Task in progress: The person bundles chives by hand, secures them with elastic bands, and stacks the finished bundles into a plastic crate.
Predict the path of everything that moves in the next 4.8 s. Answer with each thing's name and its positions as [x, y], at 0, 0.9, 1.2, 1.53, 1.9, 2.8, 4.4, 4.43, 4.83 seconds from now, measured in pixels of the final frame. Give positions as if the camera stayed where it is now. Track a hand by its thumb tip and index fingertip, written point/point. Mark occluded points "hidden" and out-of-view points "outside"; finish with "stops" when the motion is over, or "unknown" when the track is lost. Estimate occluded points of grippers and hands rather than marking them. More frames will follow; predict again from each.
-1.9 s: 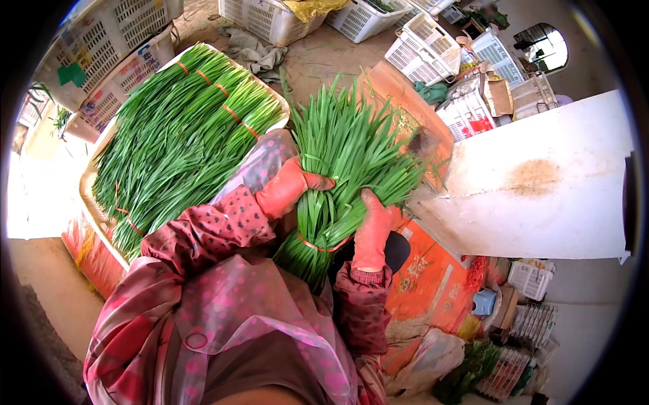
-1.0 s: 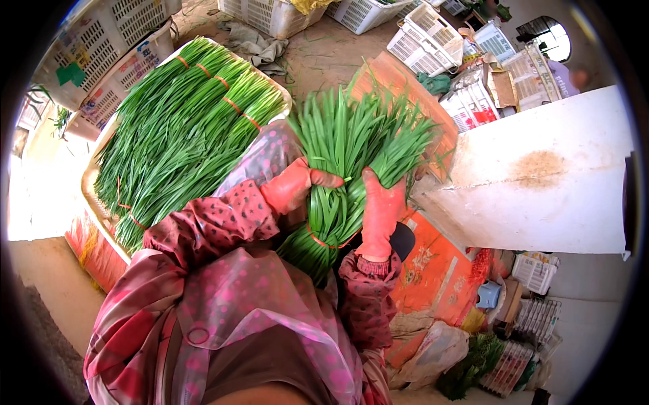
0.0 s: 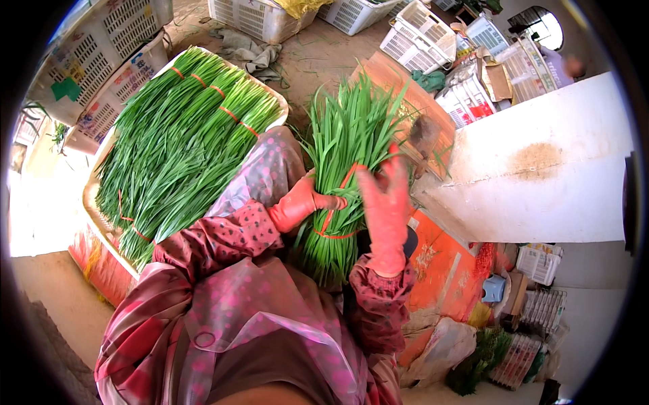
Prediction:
chive bundle with red band: [340, 187] [357, 188] [366, 201] [366, 201] [368, 201] [341, 184] [337, 191] [337, 191] [340, 180]
left hand: [342, 204]/[341, 176] [350, 214]/[358, 190] [357, 226]/[366, 196] [356, 227]/[370, 204] [354, 226]/[370, 203] [330, 180]/[336, 173] [330, 181]/[339, 159] [329, 181]/[338, 160] [340, 189]/[352, 165]
right hand: [366, 169]/[393, 149] [433, 186]/[436, 178] [409, 144]/[408, 121] [410, 155]/[410, 129] [444, 142]/[439, 118] [397, 201]/[397, 189] [371, 183]/[378, 171] [373, 185]/[379, 173] [351, 174]/[374, 161]

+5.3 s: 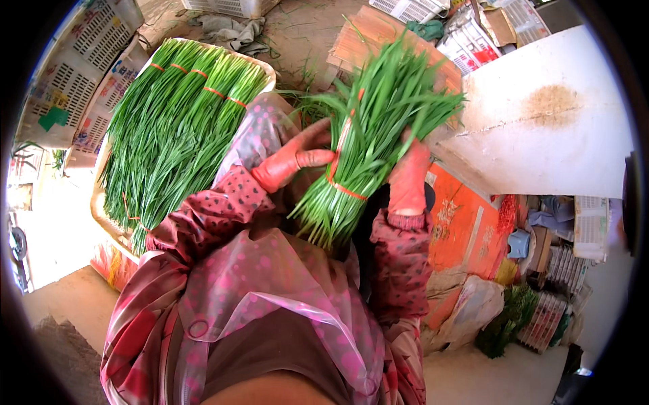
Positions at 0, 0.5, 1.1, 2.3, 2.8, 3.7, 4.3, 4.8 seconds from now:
chive bundle with red band: [370, 142] [357, 152] [392, 152] [333, 123] [391, 65] [377, 101] [385, 117] [377, 79]
left hand: [337, 156]/[347, 125] [347, 119]/[370, 140] [323, 100]/[327, 119] [309, 54]/[338, 62] [340, 44]/[373, 50] [335, 70]/[365, 73] [334, 68]/[364, 72] [329, 65]/[360, 69]
right hand: [402, 118]/[397, 111] [385, 167]/[403, 127] [417, 153]/[424, 125] [338, 138]/[379, 104] [390, 207]/[382, 195] [412, 139]/[433, 122] [370, 238]/[366, 243] [403, 149]/[410, 129]

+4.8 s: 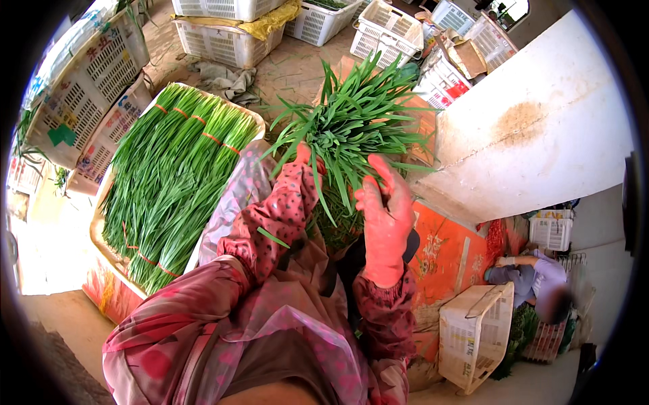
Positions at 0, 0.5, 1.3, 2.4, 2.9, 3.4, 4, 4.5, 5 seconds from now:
chive bundle with red band: [350, 127] [336, 138] [298, 161] [352, 113] [375, 116] [387, 132] [376, 126] [379, 130] [337, 140]
left hand: [309, 117]/[335, 119] [302, 126]/[329, 128] [296, 133]/[323, 136] [314, 114]/[339, 114] [315, 113]/[338, 108] [325, 119]/[350, 117] [313, 120]/[335, 114] [321, 124]/[345, 122] [316, 104]/[335, 105]
right hand: [367, 182]/[372, 165] [307, 247]/[304, 262] [317, 248]/[312, 228] [364, 165]/[364, 162] [370, 209]/[362, 201] [349, 197]/[339, 198] [353, 200]/[342, 206] [403, 180]/[397, 173] [406, 249]/[415, 237]

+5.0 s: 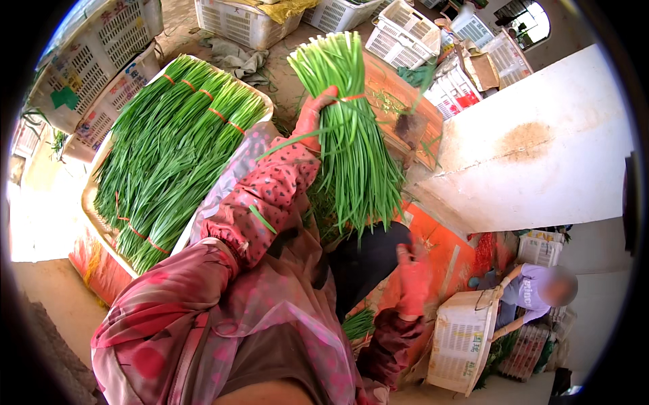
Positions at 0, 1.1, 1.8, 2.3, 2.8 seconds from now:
chive bundle with red band: [352, 132] [308, 172] [283, 181] [289, 183] [280, 181]
left hand: [336, 93]/[354, 97] [303, 164]/[317, 138] [264, 174]/[294, 155] [273, 178]/[301, 158] [271, 166]/[291, 148]
right hand: [403, 250]/[413, 239] [327, 153]/[336, 144] [368, 146]/[369, 125] [321, 105]/[319, 97] [295, 170]/[292, 151]

